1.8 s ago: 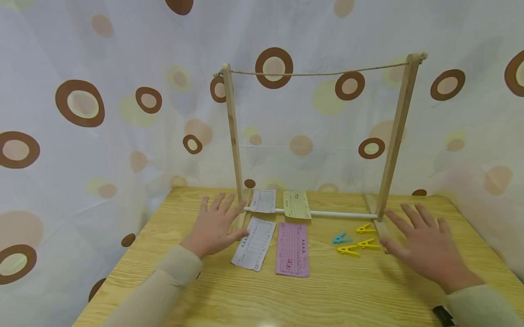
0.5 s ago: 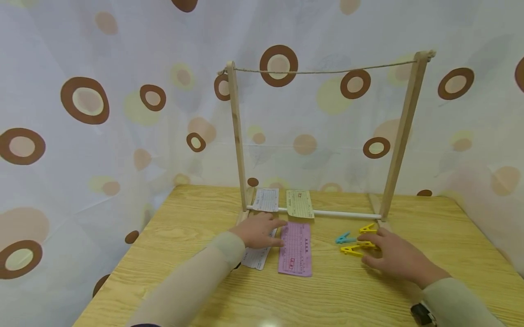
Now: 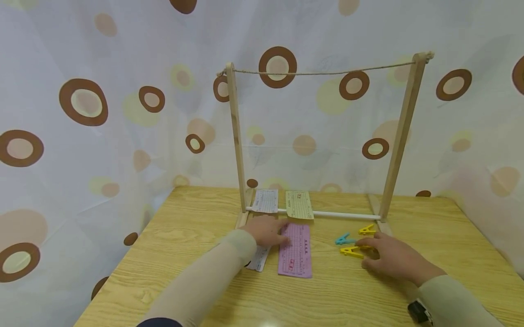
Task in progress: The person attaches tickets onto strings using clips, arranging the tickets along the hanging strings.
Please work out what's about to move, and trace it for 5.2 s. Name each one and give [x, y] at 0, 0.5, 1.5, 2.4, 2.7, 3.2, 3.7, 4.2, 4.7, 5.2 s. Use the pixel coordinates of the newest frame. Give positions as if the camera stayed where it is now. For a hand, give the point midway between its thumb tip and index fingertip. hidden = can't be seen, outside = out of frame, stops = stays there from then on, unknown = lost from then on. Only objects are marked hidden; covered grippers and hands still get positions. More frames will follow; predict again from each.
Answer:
pink ticket: [296, 250] [295, 250] [294, 252] [309, 249] [315, 244] [320, 232] [328, 217] [346, 191] [360, 163] [369, 133]
yellow clip: [352, 252] [350, 250] [352, 253] [361, 240] [364, 228] [377, 207] [386, 182] [399, 145] [411, 92] [406, 58]
left hand: [296, 228] [292, 232] [291, 240] [306, 224] [311, 221] [315, 215] [321, 201] [337, 177] [347, 152] [354, 124]
right hand: [359, 251] [357, 252] [359, 252] [360, 235] [366, 222] [380, 201] [391, 179] [404, 141] [422, 90] [418, 53]

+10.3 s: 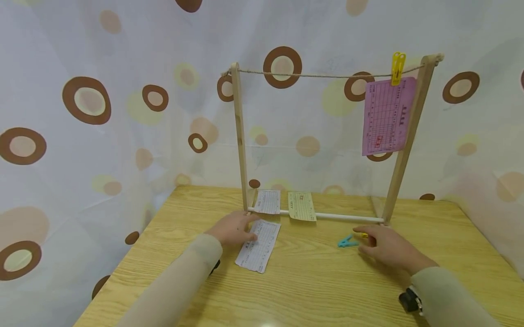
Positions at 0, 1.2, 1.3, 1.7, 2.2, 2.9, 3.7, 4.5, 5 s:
white ticket: [259, 245] [258, 247] [257, 247] [258, 247] [260, 246] [264, 242] [278, 239] [288, 219] [295, 203]
blue clip: [347, 243] [347, 243] [346, 243] [345, 244] [349, 241] [356, 235] [359, 218] [366, 188] [373, 158]
left hand: [265, 225] [264, 228] [263, 230] [258, 234] [259, 231] [265, 226] [274, 222] [280, 205] [285, 191]
right hand: [357, 235] [354, 238] [352, 238] [351, 240] [357, 237] [360, 231] [362, 216] [371, 184] [379, 154]

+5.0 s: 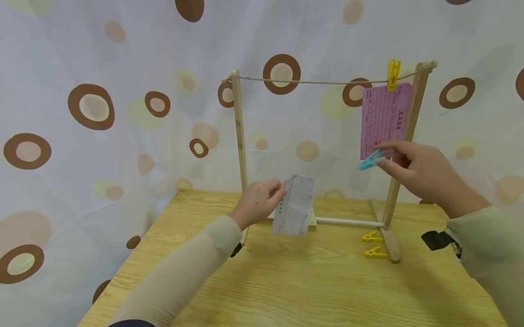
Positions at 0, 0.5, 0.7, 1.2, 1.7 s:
white ticket: [294, 205] [306, 183] [307, 173] [314, 160] [320, 147]
blue clip: [370, 161] [371, 127] [370, 116] [369, 86] [360, 76]
left hand: [285, 195] [294, 173] [298, 164] [306, 152] [312, 138]
right hand: [377, 157] [379, 128] [378, 116] [379, 85] [371, 73]

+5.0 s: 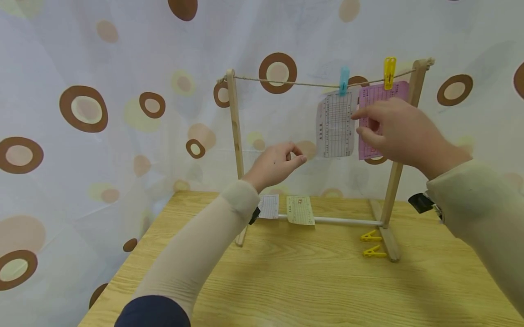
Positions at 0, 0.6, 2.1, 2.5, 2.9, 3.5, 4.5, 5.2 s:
pale yellow ticket: [300, 210] [300, 210] [300, 210] [301, 209] [299, 207] [300, 203] [303, 196] [297, 191]
yellow clip: [374, 252] [374, 252] [374, 252] [374, 252] [374, 252] [373, 252] [374, 241] [365, 226]
left hand: [309, 159] [305, 178] [301, 207] [300, 209] [295, 208] [292, 214] [293, 204] [286, 202]
right hand: [358, 127] [358, 163] [378, 240] [378, 248] [375, 250] [378, 249] [379, 241] [367, 223]

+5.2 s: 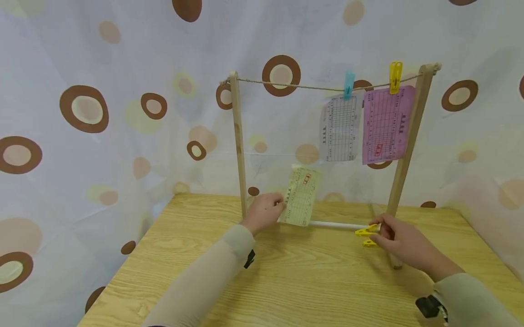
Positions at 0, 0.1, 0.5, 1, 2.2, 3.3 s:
pale yellow ticket: [300, 195] [300, 194] [298, 188] [297, 179] [296, 148] [296, 128]
yellow clip: [368, 231] [366, 228] [362, 217] [355, 197] [326, 98] [313, 84]
left hand: [288, 206] [288, 205] [285, 200] [284, 193] [283, 166] [284, 145]
right hand: [370, 228] [369, 226] [365, 215] [359, 196] [331, 97] [321, 79]

